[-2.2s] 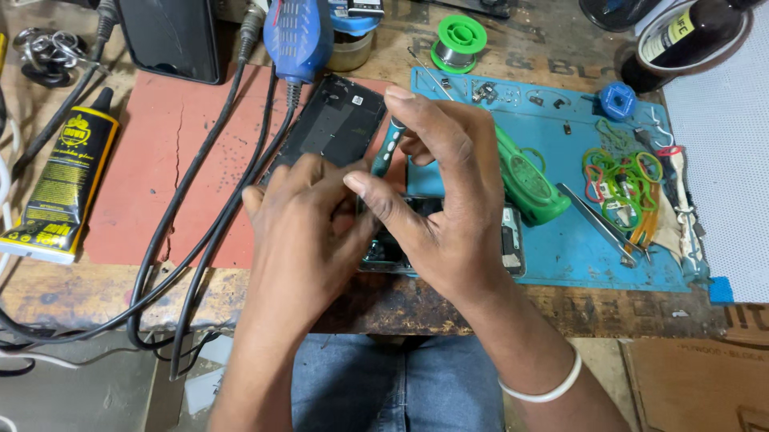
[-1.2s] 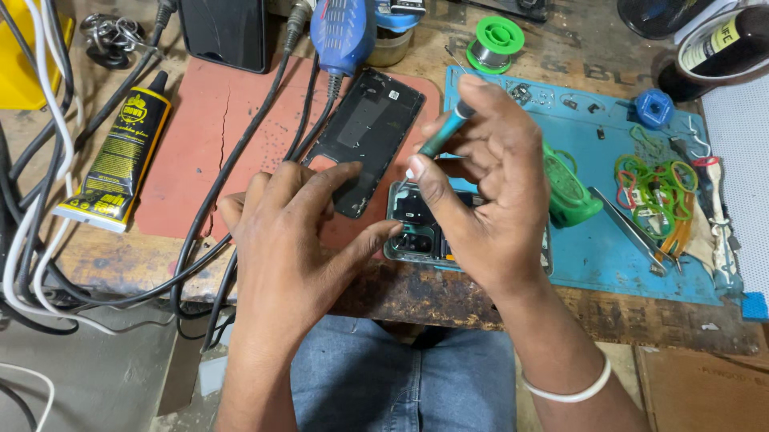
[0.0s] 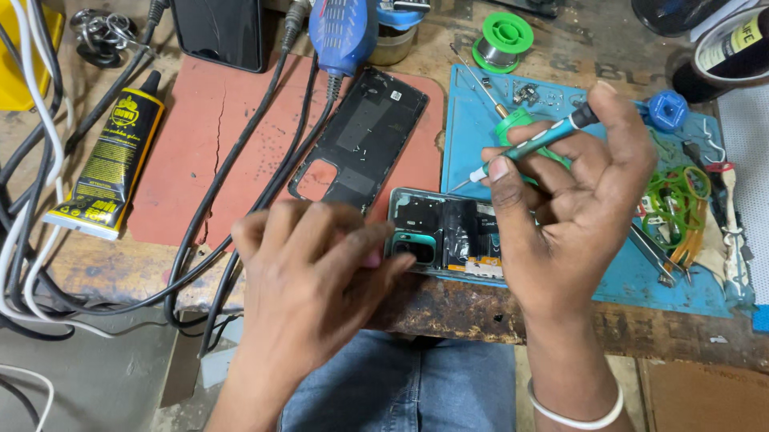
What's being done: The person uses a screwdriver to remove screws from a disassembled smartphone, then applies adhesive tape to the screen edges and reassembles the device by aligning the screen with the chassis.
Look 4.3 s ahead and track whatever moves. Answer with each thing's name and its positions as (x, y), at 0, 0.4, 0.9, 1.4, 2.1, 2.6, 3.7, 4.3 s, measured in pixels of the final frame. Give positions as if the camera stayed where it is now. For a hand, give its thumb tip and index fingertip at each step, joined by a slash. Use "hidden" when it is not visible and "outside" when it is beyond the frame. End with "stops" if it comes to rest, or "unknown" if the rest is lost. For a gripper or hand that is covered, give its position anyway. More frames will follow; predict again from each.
green and white precision screwdriver: (531, 144) (533, 151) (587, 152) (650, 219) (627, 200) (604, 187) (614, 185) (617, 185)
left hand: (404, 267)/(381, 231) (401, 259)/(371, 248) (384, 279)/(335, 285) (337, 295)/(327, 311) (349, 312)/(320, 324) (358, 297)/(317, 320) (367, 278)/(332, 312) (364, 281)/(333, 307)
right hand: (497, 166)/(591, 113) (513, 169)/(601, 116) (555, 147)/(609, 115) (607, 217)/(688, 193) (604, 219)/(714, 189) (593, 205)/(678, 173) (595, 200)/(669, 152) (593, 201)/(668, 153)

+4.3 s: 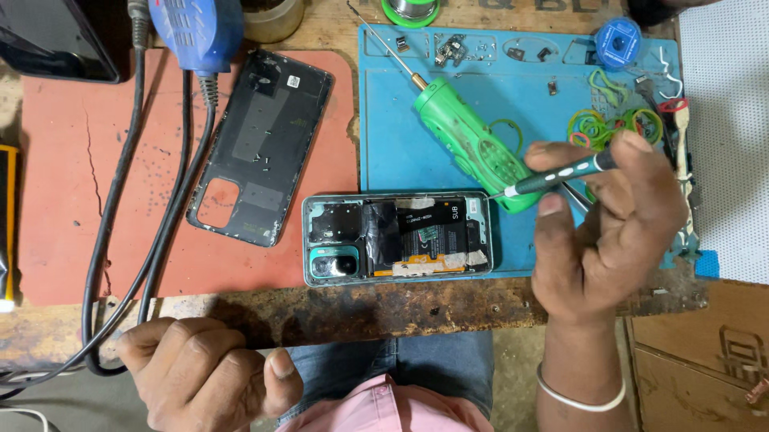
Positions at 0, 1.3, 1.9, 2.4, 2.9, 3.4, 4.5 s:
green and white precision screwdriver: (553, 179) (582, 185) (362, 169) (577, 226) (533, 220) (526, 202) (529, 222)
left hand: (278, 333)/(252, 361) (269, 318)/(256, 347) (287, 194)/(277, 174) (261, 161)/(258, 148) (265, 170)/(255, 163) (328, 194)/(307, 179) (459, 237)/(478, 209)
right hand: (529, 192)/(608, 145) (560, 200)/(691, 175) (350, 181)/(450, 141) (561, 235)/(677, 226) (516, 223)/(602, 193) (507, 213)/(595, 172) (510, 245)/(591, 197)

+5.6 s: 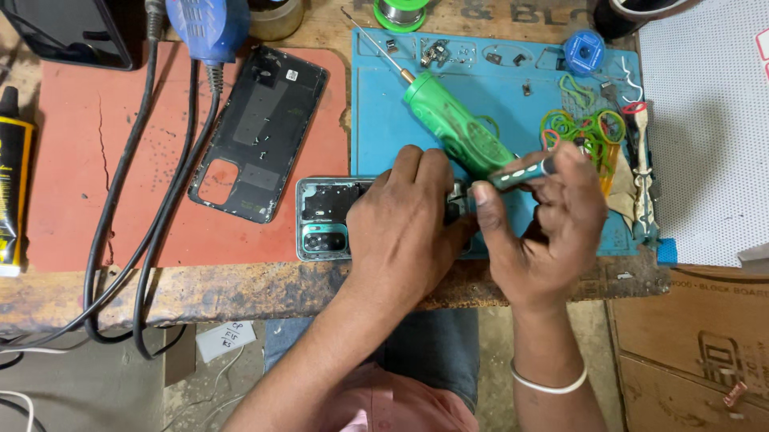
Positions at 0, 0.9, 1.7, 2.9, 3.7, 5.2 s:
green and white precision screwdriver: (511, 179) (544, 189) (523, 185) (532, 190) (528, 197) (515, 212)
left hand: (465, 220)/(441, 184) (346, 168)/(343, 153) (377, 194)/(369, 161) (475, 222)/(468, 198) (467, 226)/(445, 201) (249, 158)/(244, 128)
right hand: (480, 195)/(568, 149) (512, 198)/(624, 175) (503, 201)/(579, 172) (497, 205)/(582, 166) (494, 207)/(581, 174) (494, 224)/(582, 190)

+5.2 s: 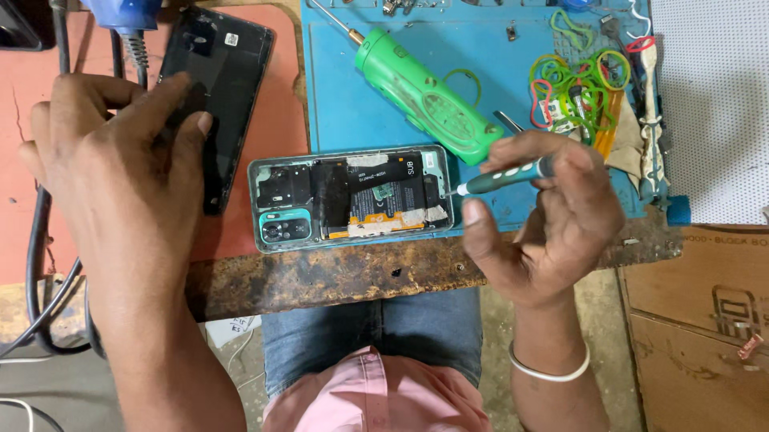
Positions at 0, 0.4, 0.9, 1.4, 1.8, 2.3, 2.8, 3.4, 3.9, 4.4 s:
green and white precision screwdriver: (502, 178) (499, 170) (492, 182) (539, 202) (510, 220) (507, 206) (520, 212) (512, 216) (514, 218) (520, 210)
left hand: (191, 142)/(177, 106) (307, 177)/(300, 146) (386, 209)/(388, 170) (408, 221)/(405, 185) (408, 221)/(406, 188) (440, 235)/(440, 197) (470, 247)/(463, 197) (467, 231)/(459, 211) (465, 230)/(450, 208) (458, 235)/(453, 209)
right hand: (480, 193)/(580, 146) (490, 189)/(588, 138) (497, 188)/(583, 145) (520, 211)/(620, 187) (494, 234)/(576, 208) (500, 224)/(583, 186) (503, 226)/(588, 181) (474, 247)/(576, 204) (472, 247)/(592, 206) (489, 223)/(591, 184)

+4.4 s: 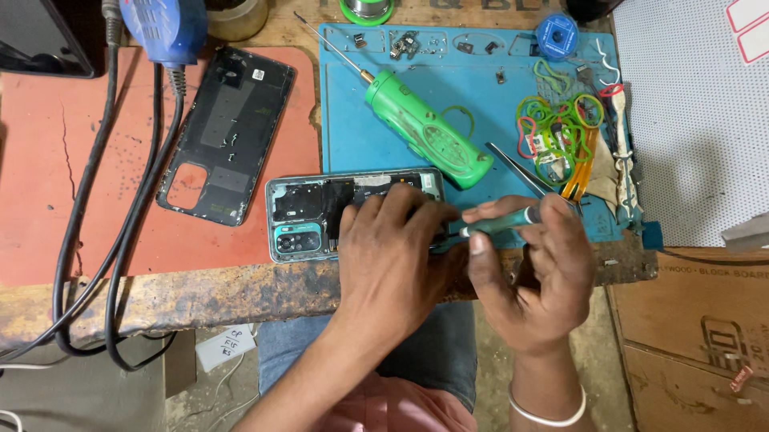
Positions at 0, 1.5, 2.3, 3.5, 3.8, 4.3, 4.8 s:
green and white precision screwdriver: (497, 223) (479, 241) (473, 233) (494, 219) (508, 218) (502, 223) (470, 248)
left hand: (447, 251)/(443, 227) (193, 165)/(174, 117) (445, 252)/(426, 225) (424, 257)/(430, 196) (419, 257)/(427, 200) (406, 264)/(428, 207) (434, 262)/(437, 230)
right hand: (473, 237)/(551, 199) (463, 249)/(536, 217) (441, 265)/(534, 211) (474, 228)/(561, 186) (489, 228)/(592, 199) (480, 231)/(571, 199) (445, 276)/(524, 239)

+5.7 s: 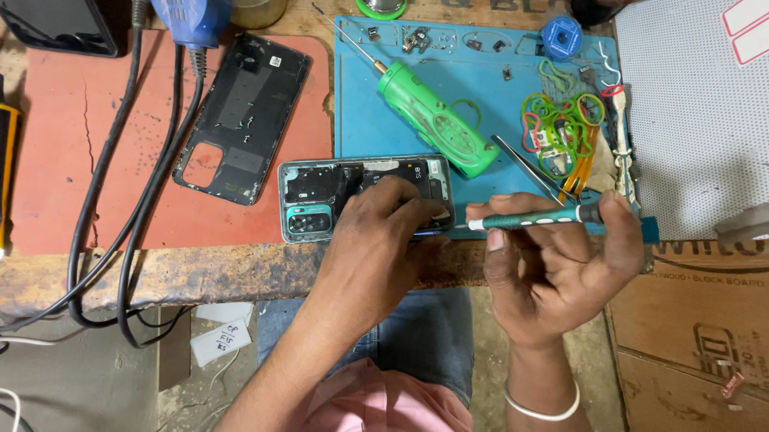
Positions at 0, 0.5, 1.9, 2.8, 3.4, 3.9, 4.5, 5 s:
green and white precision screwdriver: (526, 220) (557, 223) (544, 210) (514, 213) stops
yellow tape dispenser: hidden hidden hidden outside outside outside (161, 289) (153, 287)
left hand: (434, 248)/(440, 211) (426, 238)/(442, 219) (185, 117)/(188, 102) outside outside outside (139, 336)/(114, 256) (196, 317)/(101, 257)
right hand: (498, 228)/(612, 202) (529, 230)/(648, 217) (532, 195)/(561, 211) (535, 209)/(558, 213) (534, 202)/(560, 207) (537, 258)/(555, 248) (242, 289)/(221, 251) (207, 286)/(214, 277)

